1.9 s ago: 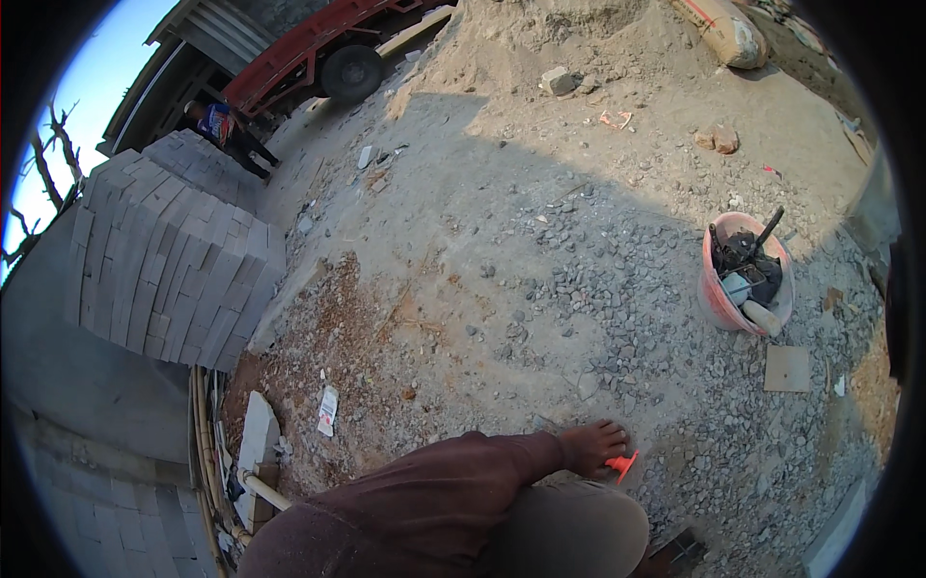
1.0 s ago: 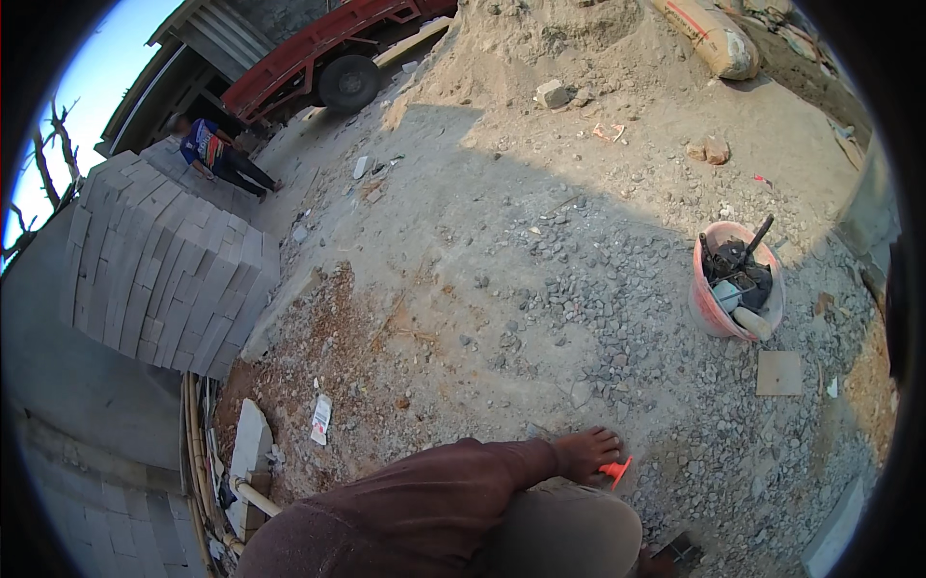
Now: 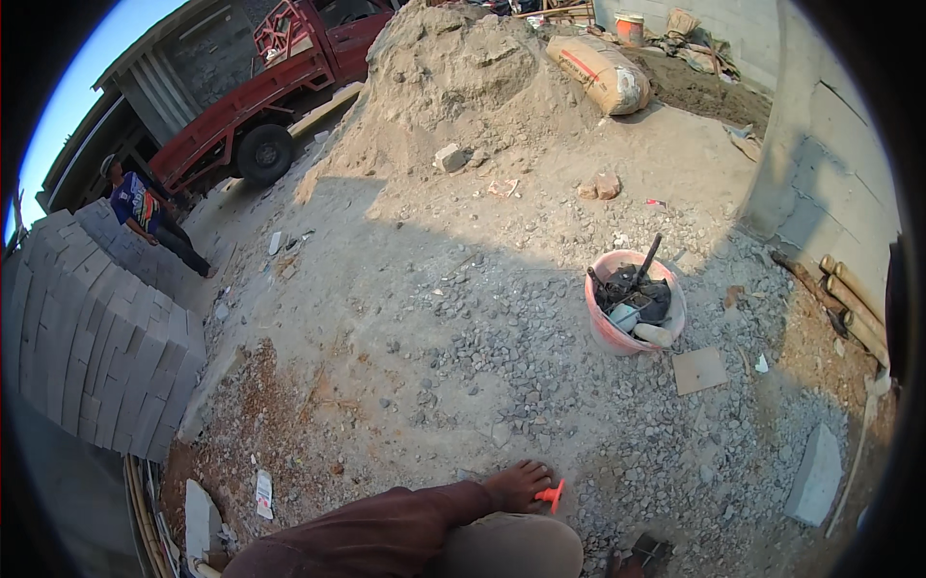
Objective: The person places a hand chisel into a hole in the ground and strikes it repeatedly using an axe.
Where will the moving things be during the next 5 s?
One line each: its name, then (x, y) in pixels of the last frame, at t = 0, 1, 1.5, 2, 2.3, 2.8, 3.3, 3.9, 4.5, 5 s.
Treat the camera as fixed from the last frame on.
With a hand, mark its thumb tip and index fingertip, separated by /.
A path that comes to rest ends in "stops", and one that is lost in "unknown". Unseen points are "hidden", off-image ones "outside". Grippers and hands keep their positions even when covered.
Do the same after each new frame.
hand chisel with orange grip and guard: (550, 496) (534, 480) (547, 493) stops
left hand: (541, 500)/(549, 479) (527, 485)/(533, 469) (540, 495)/(547, 474) stops
right hand: (608, 552)/(623, 552) outside unknown

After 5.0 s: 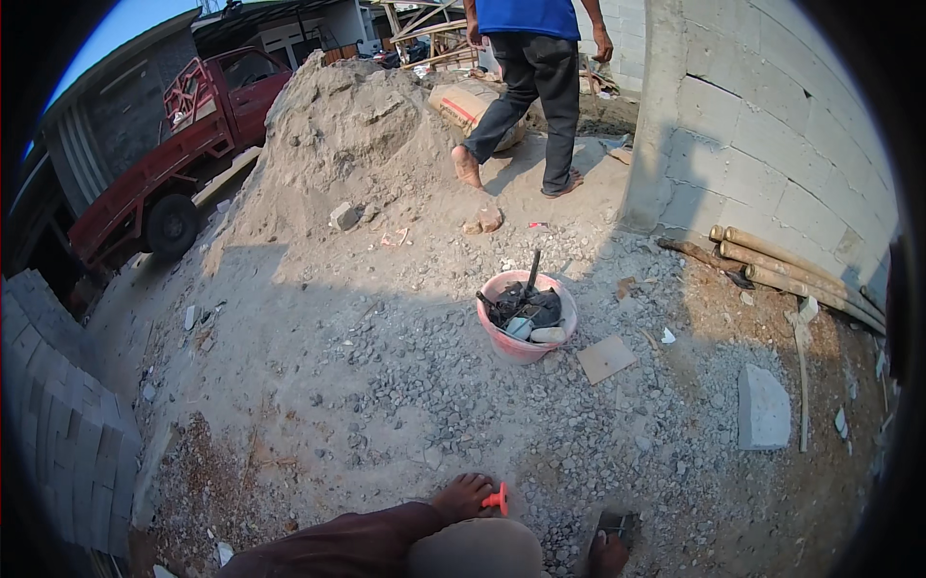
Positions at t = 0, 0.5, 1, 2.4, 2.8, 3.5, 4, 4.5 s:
hand chisel with orange grip and guard: (495, 500) (491, 501) (491, 500) (467, 512) stops
left hand: (492, 508)/(490, 484) (491, 509)/(493, 487) (493, 508)/(492, 484) (732, 501)/(724, 497) (727, 498)/(719, 491) (692, 505)/(692, 496) (716, 514)/(707, 508) (717, 521)/(712, 523)
right hand: (598, 531)/(606, 539) (723, 554)/(746, 546) (712, 534)/(717, 532) (757, 505)/(762, 497) (738, 532)/(745, 522) (737, 556)/(735, 555) (771, 523)/(743, 506) (781, 529)/(755, 504)

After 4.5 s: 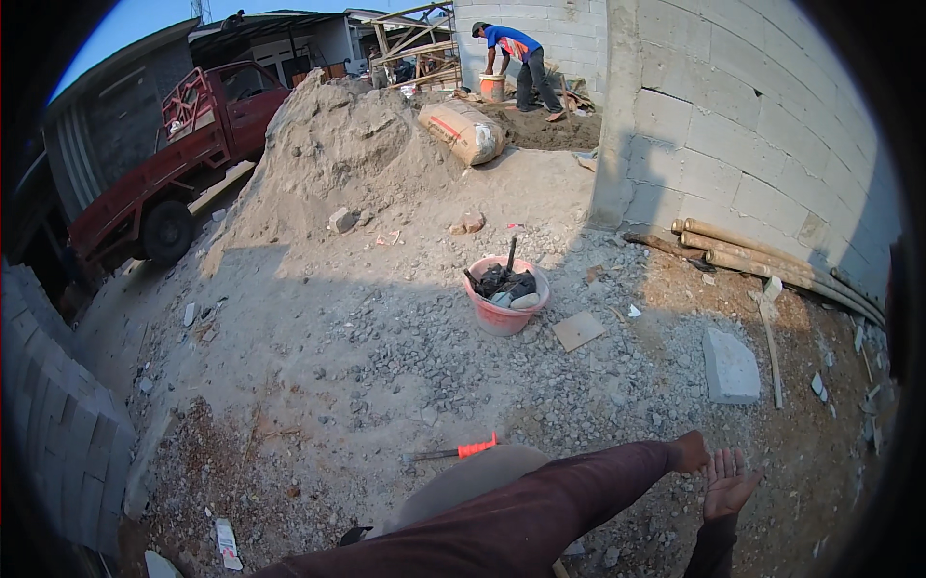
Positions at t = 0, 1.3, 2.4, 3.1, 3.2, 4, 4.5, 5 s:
left hand: (701, 464)/(696, 468) (674, 445)/(666, 435) (654, 442)/(652, 432) stops
right hand: (767, 461)/(735, 446) (701, 534)/(707, 534) (701, 540)/(704, 535) (697, 538)/(701, 532) (696, 536)/(700, 532) (697, 540)/(700, 533) (696, 537)/(698, 531) (699, 529)/(701, 528)

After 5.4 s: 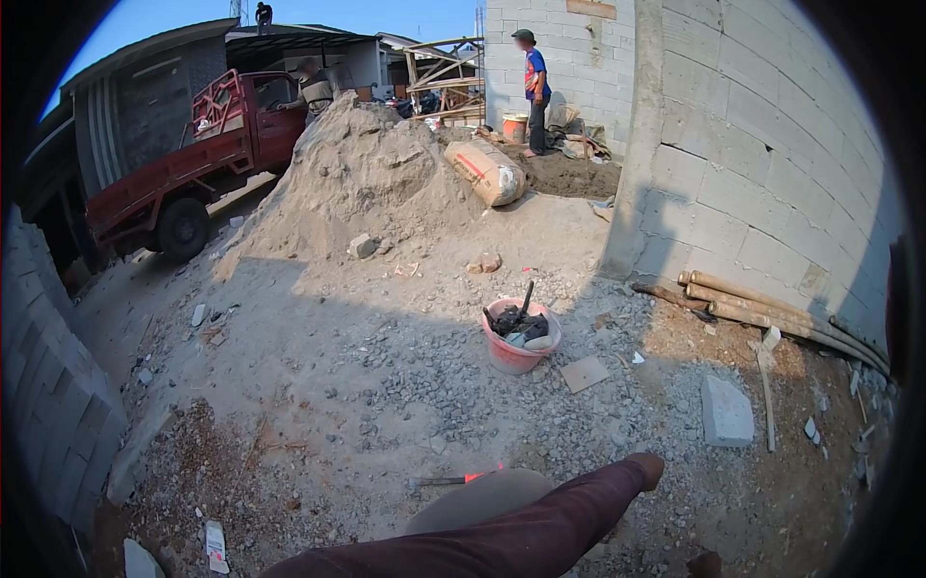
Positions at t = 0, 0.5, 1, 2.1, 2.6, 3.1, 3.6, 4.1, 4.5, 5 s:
hand chisel with orange grip and guard: (464, 478) (464, 478) (464, 478) (464, 478) (464, 478) (464, 478) (492, 481) (473, 476) (533, 459) (635, 418)
axe with taped wooden handle: hidden hidden hidden outside outside outside outside outside outside (678, 516)
left hand: (648, 479)/(648, 474) (649, 479)/(650, 474) (645, 477)/(646, 470) (625, 441)/(618, 437) (616, 414)/(608, 411) (629, 424)/(623, 414) (493, 487)/(497, 463) (488, 481)/(488, 461) (486, 492)/(489, 487) (616, 432)/(627, 427)
right hand: (690, 565)/(692, 564) (691, 570)/(695, 567) (688, 562)/(686, 570) (668, 558)/(679, 555) (683, 524)/(688, 516) outside outside outside outside (637, 538)/(634, 548)

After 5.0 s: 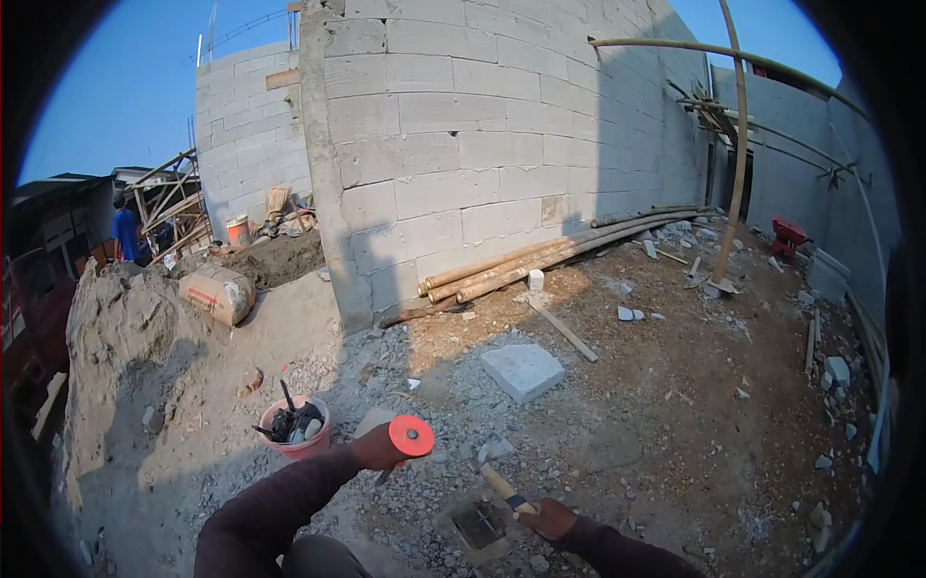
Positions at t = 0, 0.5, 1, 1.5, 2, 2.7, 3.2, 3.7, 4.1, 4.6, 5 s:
hand chisel with orange grip and guard: (407, 441) (476, 446) (486, 498) (484, 512) (486, 516) (476, 495) (480, 488) (480, 483) (477, 484) (491, 483) (486, 505)
axe with taped wooden handle: (505, 488) (559, 466) (508, 479) (498, 449) (503, 456) (507, 487) (489, 454) (479, 458) (482, 466) (471, 476) (472, 471)
left hand: (410, 458)/(417, 448) (479, 446)/(483, 439) (499, 497)/(497, 492) (497, 519)/(497, 514) (496, 528)/(496, 518) (488, 511)/(488, 501) (496, 497)/(490, 492) (495, 493)/(489, 491) (496, 491)/(491, 490) (490, 500)/(491, 489) (500, 512)/(496, 503)
right hand: (515, 516)/(524, 522) (555, 486)/(559, 496) (532, 515)/(539, 524) (535, 510)/(540, 499) (543, 516)/(553, 506) (554, 530)/(563, 528) (543, 504)/(553, 503) (536, 510)/(545, 508) (538, 516)/(547, 512) (535, 522)/(543, 517) (534, 520)/(541, 509)

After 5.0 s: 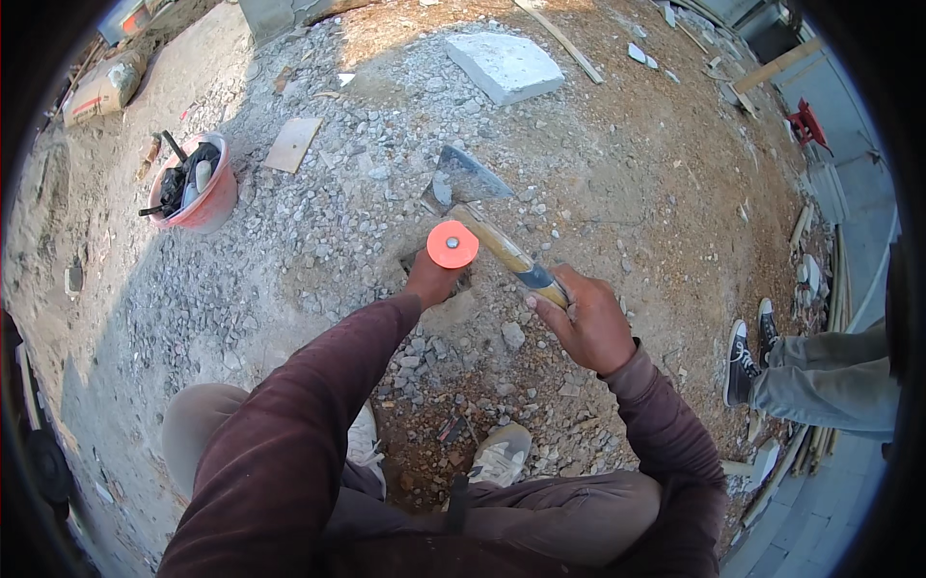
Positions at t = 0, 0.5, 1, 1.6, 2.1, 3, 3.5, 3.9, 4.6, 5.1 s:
hand chisel with orange grip and guard: (451, 247) (450, 248) (417, 196) (435, 234) (435, 245) (430, 246) (417, 217) (426, 238) (426, 234) (428, 226)
axe with taped wooden handle: (499, 244) (498, 266) (533, 215) (520, 246) (481, 271) (559, 220) (501, 253) (714, 201) (467, 260) (465, 259)
left hand: (468, 256)/(462, 240) (472, 257)/(469, 235) (440, 181)/(433, 188) (441, 250)/(441, 234) (443, 263)/(452, 246) (444, 257)/(446, 245) (441, 217)/(438, 219) (450, 248)/(442, 239) (450, 243)/(455, 230) (446, 239)/(450, 231)
right hand: (537, 297)/(548, 280) (536, 310)/(546, 299) (546, 274)/(553, 273) (536, 292)/(545, 277) (508, 301)/(516, 295) (525, 279)/(530, 261) (521, 303)/(529, 300) (564, 233)/(567, 228) (495, 287)/(511, 282) (485, 289)/(506, 287)

